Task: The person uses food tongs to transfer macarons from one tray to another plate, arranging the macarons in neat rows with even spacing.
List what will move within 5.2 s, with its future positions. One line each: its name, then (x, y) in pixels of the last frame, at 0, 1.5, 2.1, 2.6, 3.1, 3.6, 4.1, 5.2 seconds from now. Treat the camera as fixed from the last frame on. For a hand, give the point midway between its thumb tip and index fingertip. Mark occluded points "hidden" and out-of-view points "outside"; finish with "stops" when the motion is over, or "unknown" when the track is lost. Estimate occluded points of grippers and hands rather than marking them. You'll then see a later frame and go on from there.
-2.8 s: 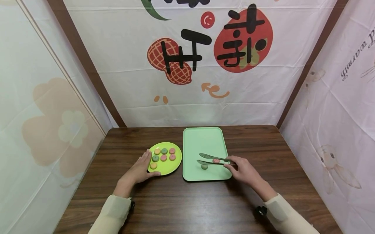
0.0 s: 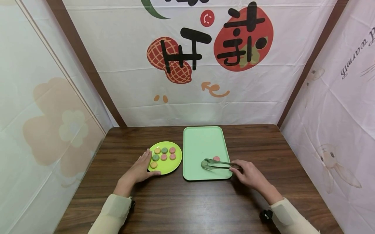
green food tongs: (221, 165) (213, 158) (207, 157) (201, 156) (195, 158) (189, 160) (185, 161) (179, 163)
green macaron: (204, 164) (197, 156) (191, 155) (185, 155) (179, 157) (172, 159) (169, 161) (164, 164)
right hand: (222, 169) (214, 162) (208, 160) (202, 159) (195, 161) (190, 162) (186, 163) (179, 164)

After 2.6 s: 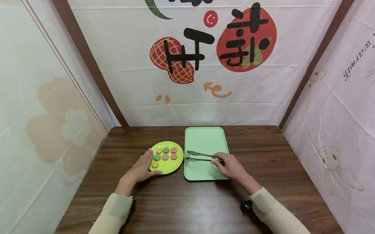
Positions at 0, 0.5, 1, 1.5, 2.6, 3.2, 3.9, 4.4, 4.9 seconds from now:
green food tongs: (203, 157) (196, 158) (191, 160) (187, 161) (181, 163) (180, 163) (180, 163) (182, 161) (186, 160)
green macaron: (187, 155) (180, 157) (174, 159) (171, 161) (166, 163) stops
right hand: (204, 160) (197, 161) (191, 162) (187, 163) (181, 164) (180, 165) (180, 164) (182, 163) (185, 162)

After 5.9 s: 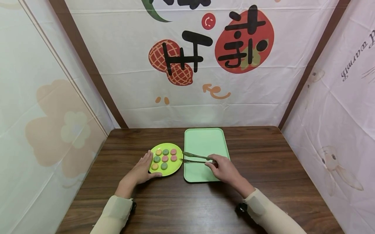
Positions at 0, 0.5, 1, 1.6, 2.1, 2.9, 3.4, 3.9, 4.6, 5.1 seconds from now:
green food tongs: (198, 159) (205, 157) (210, 158) (220, 159) (228, 161) (233, 163) (233, 164) (233, 164) (231, 162) (225, 162)
pink macaron: (218, 161) (218, 161) (218, 161) (218, 161) (218, 161) (218, 161) (218, 161) (218, 160) (215, 160) (209, 160)
right hand: (198, 162) (204, 161) (210, 162) (220, 163) (227, 164) (233, 167) (234, 168) (234, 168) (231, 166) (226, 165)

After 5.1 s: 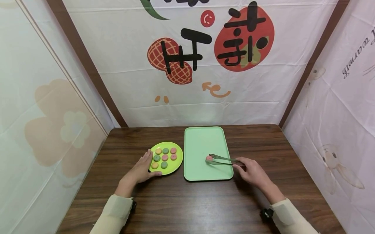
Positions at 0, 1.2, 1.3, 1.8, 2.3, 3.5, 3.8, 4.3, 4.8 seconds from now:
green food tongs: (225, 161) (209, 158) (207, 158) (201, 159) (195, 159) (188, 160) stops
pink macaron: (209, 159) (193, 156) (192, 157) (186, 159) (180, 160) (174, 162) stops
right hand: (226, 164) (210, 161) (208, 160) (203, 160) (196, 160) (187, 160) (186, 160) stops

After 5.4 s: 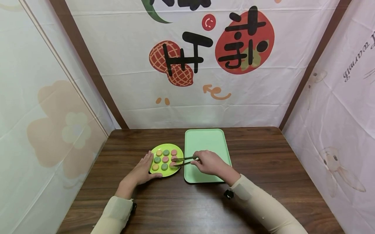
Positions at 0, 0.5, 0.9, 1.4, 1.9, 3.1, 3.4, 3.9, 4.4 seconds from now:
green food tongs: (186, 161) (187, 160) (190, 158) (199, 157) (209, 155) (239, 153) (243, 153) stops
right hand: (184, 161) (185, 161) (190, 159) (199, 159) (209, 159) (238, 157) (241, 157) stops

